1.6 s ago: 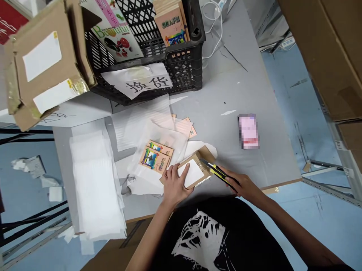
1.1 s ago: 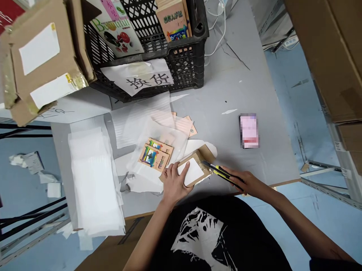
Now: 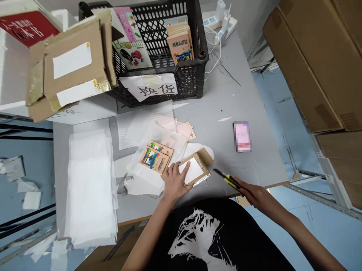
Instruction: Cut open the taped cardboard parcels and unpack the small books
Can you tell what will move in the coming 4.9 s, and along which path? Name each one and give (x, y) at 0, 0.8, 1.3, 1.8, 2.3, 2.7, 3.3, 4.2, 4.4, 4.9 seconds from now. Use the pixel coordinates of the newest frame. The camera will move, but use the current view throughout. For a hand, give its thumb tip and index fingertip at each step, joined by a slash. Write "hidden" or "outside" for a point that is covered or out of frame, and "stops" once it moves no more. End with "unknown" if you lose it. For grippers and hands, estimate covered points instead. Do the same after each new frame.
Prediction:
black and yellow utility knife: (231, 181) (219, 159) (219, 159) (219, 159) (219, 159) (219, 159) (219, 154) (216, 167) (214, 168) (217, 170)
small cardboard box with white label: (191, 169) (195, 169) (195, 170) (194, 171) (182, 177) (184, 173) (193, 171) (191, 164) stops
left hand: (191, 182)/(188, 163) (190, 176)/(181, 159) (187, 177)/(183, 160) (183, 180)/(182, 161) (192, 187)/(170, 170) (178, 174)/(179, 157) (191, 174)/(196, 162) (191, 176)/(183, 152) (192, 177)/(184, 153) (191, 178)/(186, 155)
right hand: (241, 187)/(232, 174) (196, 172)/(205, 156) (196, 173)/(206, 157) (196, 170)/(206, 156) (194, 182)/(190, 156) (184, 175)/(174, 161) (221, 158)/(224, 148) (221, 170)/(213, 161) (220, 171)/(213, 163) (222, 173)/(214, 166)

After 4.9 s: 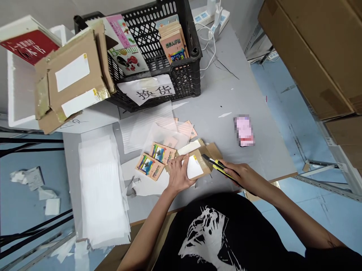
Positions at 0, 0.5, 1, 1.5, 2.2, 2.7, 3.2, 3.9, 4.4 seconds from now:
black and yellow utility knife: (219, 166) (223, 173) (230, 180) (221, 144) (221, 151) stops
small cardboard box with white label: (194, 163) (196, 165) (198, 165) (197, 166) (197, 171) (195, 174) (200, 175) (205, 183) (199, 186)
left hand: (195, 176)/(188, 153) (198, 177)/(192, 155) (199, 177)/(194, 155) (203, 176)/(191, 156) (197, 176)/(193, 160) (182, 172)/(187, 164) (186, 178)/(190, 169) (189, 184)/(194, 181) (187, 188)/(192, 187)
right hand: (225, 169)/(217, 162) (232, 177)/(222, 167) (239, 186)/(229, 176) (225, 150)/(217, 141) (205, 170)/(210, 160) (206, 171)/(209, 160) (206, 169)/(210, 157) (218, 171)/(216, 157) (209, 168)/(206, 164)

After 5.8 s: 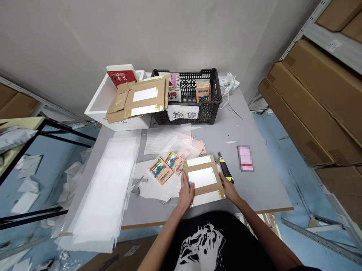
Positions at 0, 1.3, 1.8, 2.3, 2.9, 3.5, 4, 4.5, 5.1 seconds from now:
small cardboard box with white label: (203, 180) (199, 182) (196, 156) (209, 115) (158, 89) hidden hidden hidden hidden
stack of medium flattened cardboard boxes: (139, 99) (139, 99) (139, 99) (138, 100) (107, 68) (139, 101) (146, 100) (146, 100) (149, 102)
left hand: (193, 182)/(183, 172) (179, 180)/(182, 177) (136, 130)/(129, 116) (139, 112)/(139, 108) (83, 77)/(89, 74) (127, 109)/(132, 105) (110, 101)/(115, 100) (107, 98)/(108, 99) (116, 98)/(114, 100)

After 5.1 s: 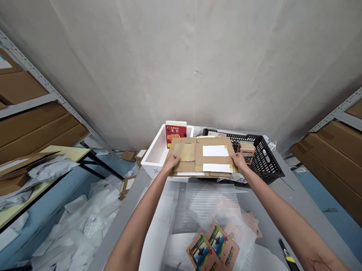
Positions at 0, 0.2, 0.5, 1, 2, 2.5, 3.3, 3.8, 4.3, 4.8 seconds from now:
stack of medium flattened cardboard boxes: (203, 157) (200, 156) (192, 153) (194, 156) outside hidden outside outside outside outside
right hand: (230, 154)/(232, 155) (226, 156)/(228, 156) (214, 157)/(217, 154) (216, 159)/(222, 156) outside unknown

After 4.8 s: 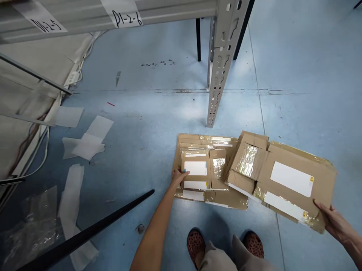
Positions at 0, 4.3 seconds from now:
stack of medium flattened cardboard boxes: (280, 179) (286, 187)
right hand: (311, 202)/(313, 197) (218, 174)/(221, 166)

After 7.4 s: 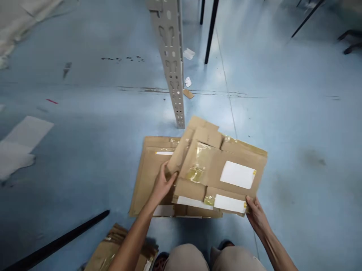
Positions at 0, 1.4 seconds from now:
small cardboard box with white label: (184, 145) (184, 179)
stack of medium flattened cardboard boxes: (221, 172) (244, 172)
left hand: (175, 173)/(169, 162) (154, 183)/(149, 183)
right hand: (247, 196)/(245, 189) (255, 192)/(257, 193)

